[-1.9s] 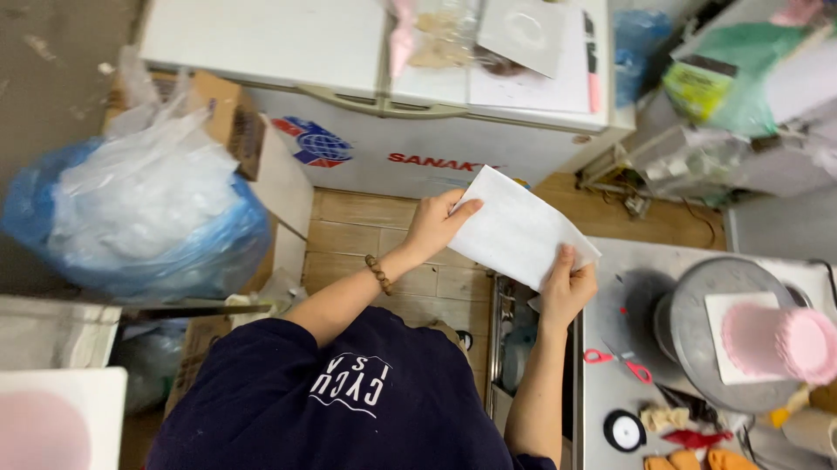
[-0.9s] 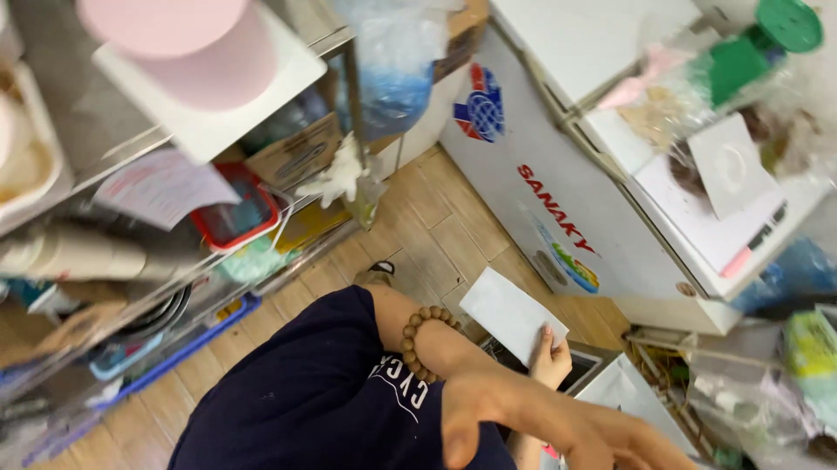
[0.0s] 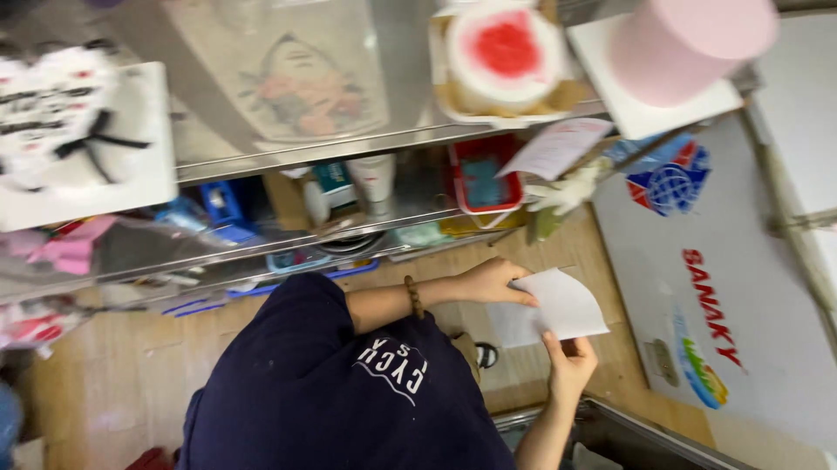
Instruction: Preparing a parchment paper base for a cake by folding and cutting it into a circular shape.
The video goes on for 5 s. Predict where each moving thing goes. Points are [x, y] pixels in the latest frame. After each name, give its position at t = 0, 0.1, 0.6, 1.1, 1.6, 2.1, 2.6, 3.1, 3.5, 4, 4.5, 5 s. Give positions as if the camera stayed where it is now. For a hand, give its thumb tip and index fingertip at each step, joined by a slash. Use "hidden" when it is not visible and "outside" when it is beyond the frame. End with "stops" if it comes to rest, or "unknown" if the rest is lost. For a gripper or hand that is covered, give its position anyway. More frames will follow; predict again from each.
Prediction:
white parchment paper sheet: [552, 307] [540, 302] [502, 323] [525, 353] [560, 391] [677, 445] outside outside outside outside outside outside
left hand: [533, 306]/[534, 292] [520, 303]/[519, 289] [462, 288]/[464, 286] [479, 323]/[499, 290] [564, 377]/[574, 370] [692, 426]/[671, 414] outside outside outside outside outside outside
right hand: [551, 332]/[566, 318] [537, 323]/[547, 316] [531, 335]/[539, 341] [549, 368]/[552, 374] [588, 410]/[589, 417] outside outside outside outside outside outside outside

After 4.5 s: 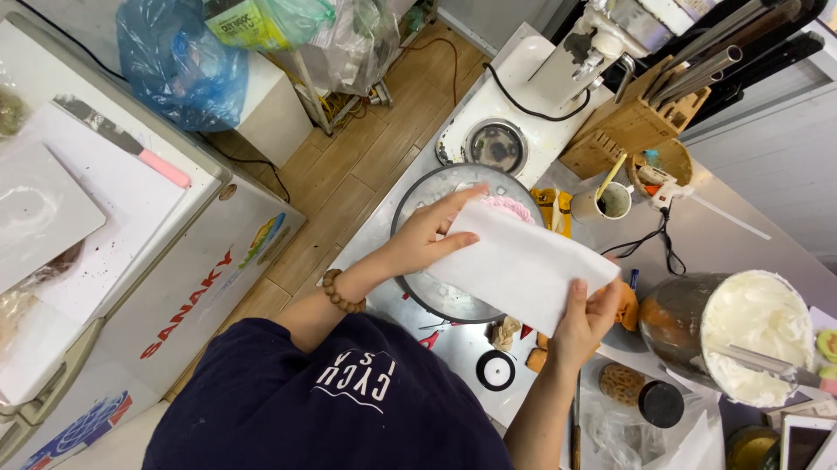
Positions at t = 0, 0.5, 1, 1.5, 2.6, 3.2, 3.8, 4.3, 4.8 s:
white parchment paper sheet: [521, 265] [497, 295] [511, 302] [504, 262] [491, 311] [470, 351] [465, 352] [459, 349] [457, 344]
left hand: [475, 237]/[480, 178] [448, 267]/[482, 245] [455, 281]/[481, 259] [452, 237]/[484, 205] [480, 294]/[482, 288] [453, 319]/[477, 317] [393, 294]/[434, 303] [417, 316]/[436, 303] [414, 305]/[437, 294]
right hand: [581, 280]/[606, 259] [559, 315]/[577, 284] [560, 342]/[593, 290] [546, 298]/[570, 246] [547, 348]/[555, 279] [542, 379]/[547, 308] [528, 392]/[534, 321] [518, 385]/[525, 324] [517, 380]/[524, 316]

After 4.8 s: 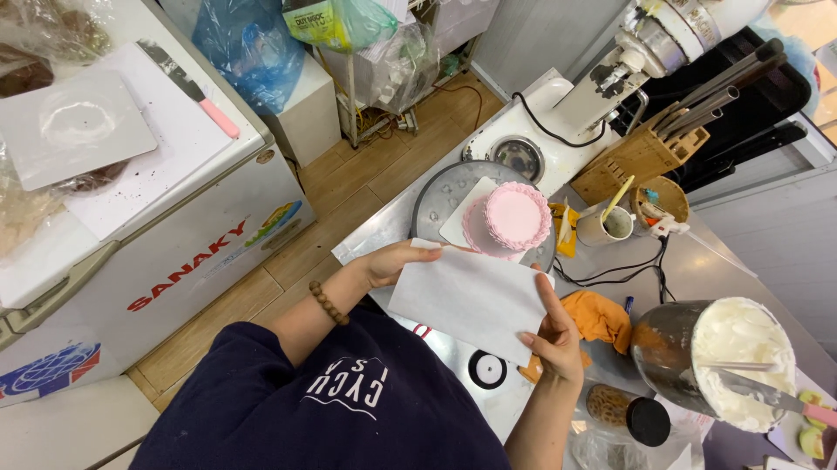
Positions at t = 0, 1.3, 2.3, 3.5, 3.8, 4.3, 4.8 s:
white parchment paper sheet: [471, 299] [504, 281] [501, 284] [500, 285] [500, 286] [501, 281] [518, 236]
left hand: [439, 253]/[458, 255] [450, 263]/[476, 237] [446, 279]/[470, 237] [439, 283]/[466, 225] [440, 282]/[466, 226] [440, 279]/[469, 223] [466, 231]/[492, 178]
right hand: [522, 342]/[537, 279] [541, 335]/[573, 276] [542, 339]/[575, 279] [543, 343]/[577, 280] [546, 342]/[579, 279] [542, 340]/[576, 278] [556, 289]/[586, 233]

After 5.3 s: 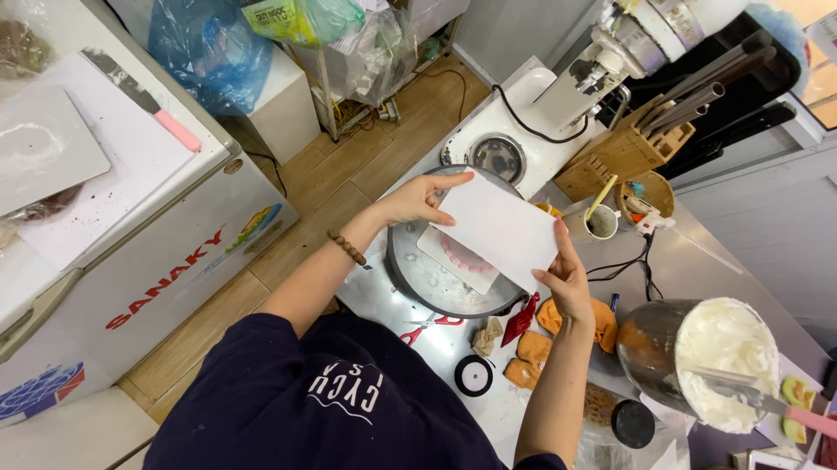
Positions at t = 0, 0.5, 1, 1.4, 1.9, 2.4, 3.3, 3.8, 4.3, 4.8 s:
white parchment paper sheet: [496, 228] [496, 221] [494, 222] [493, 224] [495, 224] [507, 229] [421, 281] [384, 274] [319, 227] [298, 229]
left hand: [451, 225]/[472, 175] [452, 217]/[472, 169] [451, 218]/[471, 170] [451, 221]/[470, 173] [452, 221]/[471, 173] [453, 227]/[473, 172] [373, 264]/[423, 258] [361, 258]/[396, 251] [309, 231]/[325, 212] [277, 235]/[296, 215]
right hand: [537, 277]/[555, 223] [534, 271]/[552, 216] [531, 271]/[550, 217] [530, 271]/[549, 216] [532, 271]/[553, 216] [554, 282]/[577, 216] [425, 385]/[406, 368] [388, 365]/[355, 344] [348, 362]/[338, 330] [419, 351]/[466, 330]

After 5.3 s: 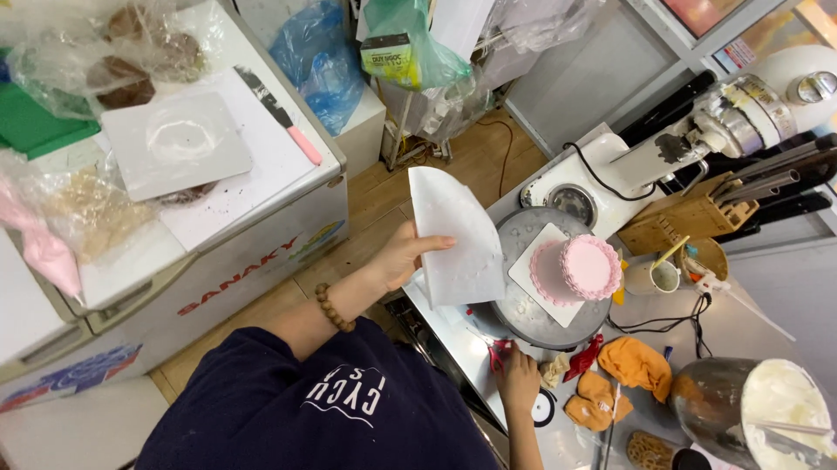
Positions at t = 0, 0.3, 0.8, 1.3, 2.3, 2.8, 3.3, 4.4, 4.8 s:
white parchment paper sheet: [458, 240] [478, 255] [495, 273] [492, 281] [501, 283] [502, 288] [506, 287] [495, 302] [489, 302]
red-handled scissors: [497, 351] [486, 359] [532, 350] [525, 330] stops
left hand: [449, 240]/[454, 226] [476, 259]/[476, 240] [495, 279]/[495, 246] [489, 300]/[495, 258] [491, 304]/[497, 268] [500, 308]/[504, 254] [500, 303]/[505, 244] [489, 314]/[514, 256] [483, 309]/[507, 258]
right hand: [498, 364]/[512, 340] [498, 366]/[499, 349] [529, 367]/[502, 335] [541, 355]/[502, 331] [530, 363]/[511, 330] [533, 363]/[512, 326] [528, 356]/[514, 324] [537, 359]/[517, 334] [529, 356]/[515, 328]

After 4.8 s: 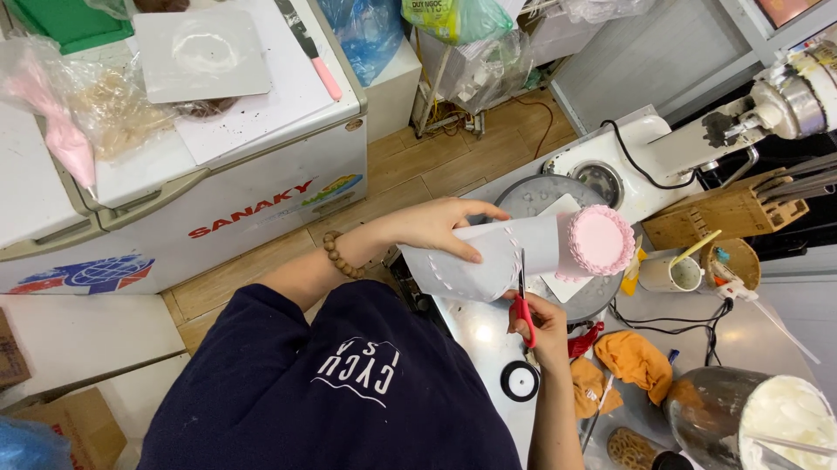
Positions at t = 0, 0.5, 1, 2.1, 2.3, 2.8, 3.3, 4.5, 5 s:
white parchment paper sheet: [480, 258] [476, 268] [491, 248] [511, 247] [511, 242] [509, 245] [518, 252] [484, 258] [478, 261]
red-handled scissors: [522, 300] [520, 301] [531, 299] [539, 300] [537, 300] [539, 304] [542, 307] [529, 314] [524, 312]
left hand: [471, 263]/[506, 217] [474, 269]/[511, 221] [420, 180]/[507, 203] [496, 247]/[498, 195] [495, 242]/[497, 189] [489, 241]/[498, 189] [498, 225]/[504, 208] [495, 194]/[493, 205] [498, 200]/[499, 209]
right hand: [515, 324]/[507, 297] [519, 329]/[507, 299] [517, 318]/[511, 292] [528, 321]/[522, 292] [524, 318]/[520, 291] [529, 325]/[522, 294] [531, 328]/[524, 297] [520, 336]/[515, 304] [515, 337]/[512, 306]

